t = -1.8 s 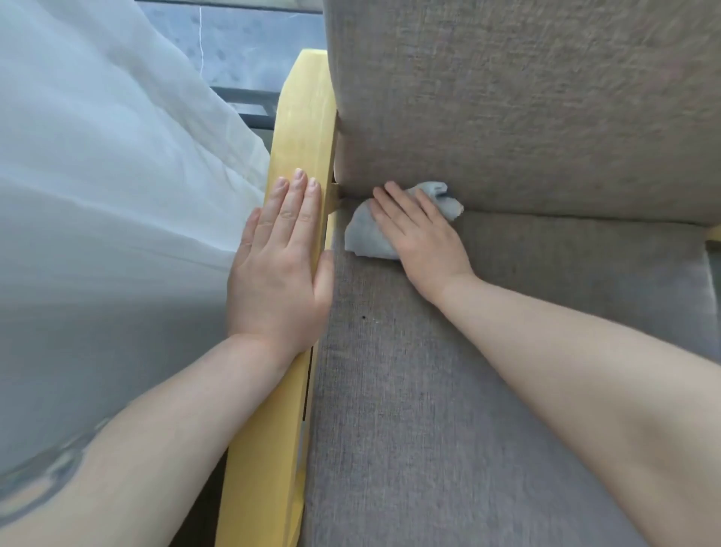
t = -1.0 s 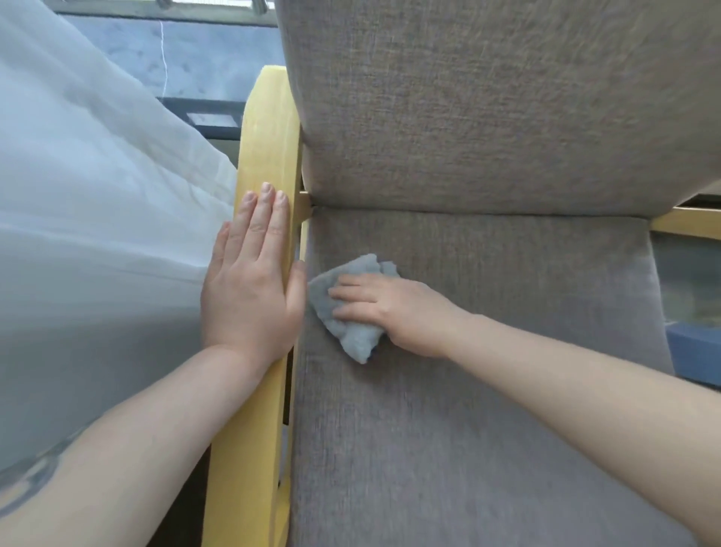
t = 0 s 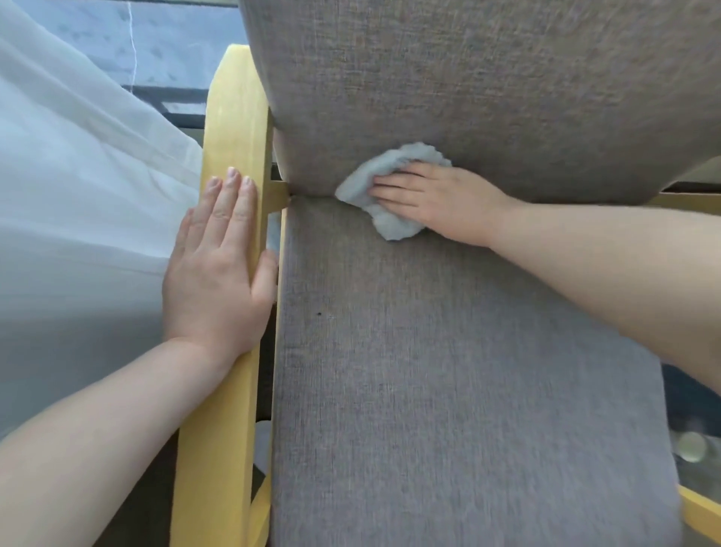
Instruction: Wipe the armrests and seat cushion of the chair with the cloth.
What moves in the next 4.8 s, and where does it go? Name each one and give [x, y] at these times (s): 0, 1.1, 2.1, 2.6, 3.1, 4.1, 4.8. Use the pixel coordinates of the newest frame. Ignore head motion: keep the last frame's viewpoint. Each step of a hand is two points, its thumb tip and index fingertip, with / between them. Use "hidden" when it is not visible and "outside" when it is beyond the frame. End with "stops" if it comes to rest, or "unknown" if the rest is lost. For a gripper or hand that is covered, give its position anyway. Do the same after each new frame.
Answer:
light blue-grey cloth: [392, 188] [513, 214] [483, 321] [626, 187] [413, 152] [318, 147] outside
left hand: [265, 245]/[242, 179] [400, 341]/[375, 288] [384, 370]/[351, 326] [279, 273]/[282, 216] [264, 277]/[263, 206] [262, 277]/[262, 206] [263, 270]/[261, 206]
right hand: [421, 204]/[388, 188] [543, 239]/[519, 204] [508, 344]/[476, 307] [594, 209]/[619, 179] [418, 172]/[449, 131] [319, 162]/[326, 130] outside

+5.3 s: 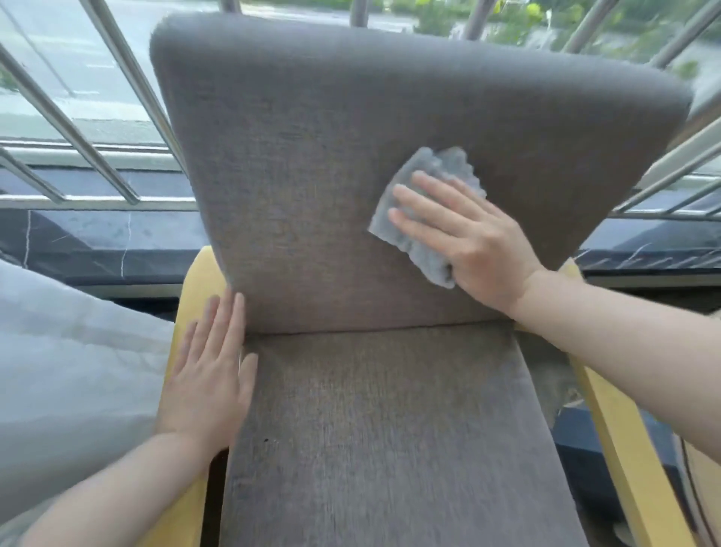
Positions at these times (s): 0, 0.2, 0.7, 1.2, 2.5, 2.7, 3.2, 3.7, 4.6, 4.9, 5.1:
light blue-grey cloth: [426, 211] [250, 126] outside [545, 46] [516, 57] [613, 76] [680, 86] [580, 243] [520, 298] [406, 318] [344, 348]
left hand: [253, 352]/[237, 295] [253, 192]/[216, 135] [350, 113]/[320, 41] [303, 119]/[266, 24] [453, 106]/[452, 33] [485, 106]/[481, 35] [510, 107]/[522, 44] [415, 236]/[448, 183] [363, 288]/[366, 235] [336, 328]/[330, 281] [326, 377]/[318, 332]
right hand: [435, 212]/[398, 200] [298, 146]/[258, 136] outside [530, 83]/[536, 35] [495, 106]/[507, 54] [608, 135]/[612, 73] [638, 140]/[683, 81] [546, 251]/[589, 245] [475, 296]/[511, 301] [388, 340]/[406, 313] [358, 366]/[345, 343]

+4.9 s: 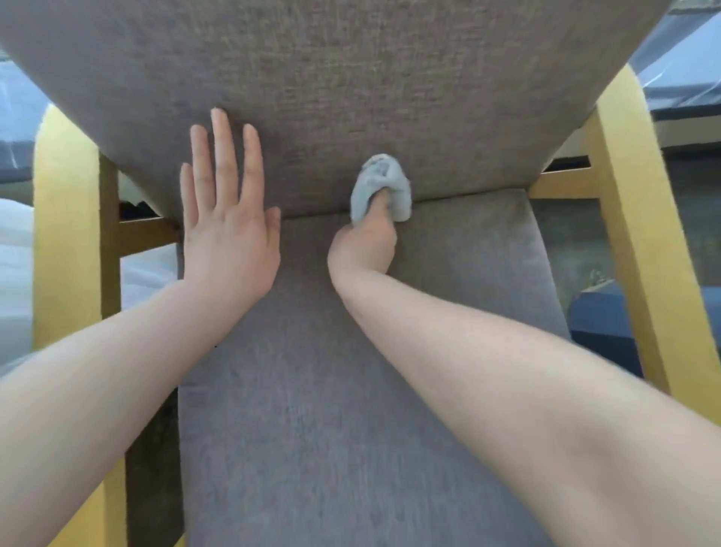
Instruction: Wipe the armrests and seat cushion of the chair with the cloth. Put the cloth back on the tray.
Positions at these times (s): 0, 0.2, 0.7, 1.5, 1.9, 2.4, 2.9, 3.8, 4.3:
light blue-grey cloth: [381, 189] [303, 235] [485, 193] [521, 207] [500, 322] [439, 404] [494, 477] hidden hidden
left hand: [269, 201]/[241, 125] [273, 270]/[250, 211] [400, 256]/[387, 204] [360, 274]/[344, 229] [344, 358]/[315, 318] [339, 407]/[308, 361] [306, 545]/[268, 497] unknown
right hand: [357, 220]/[382, 183] [324, 257]/[305, 230] [481, 221]/[481, 187] [513, 231]/[521, 195] [507, 364]/[490, 318] [426, 447]/[416, 393] [485, 523]/[477, 449] unknown

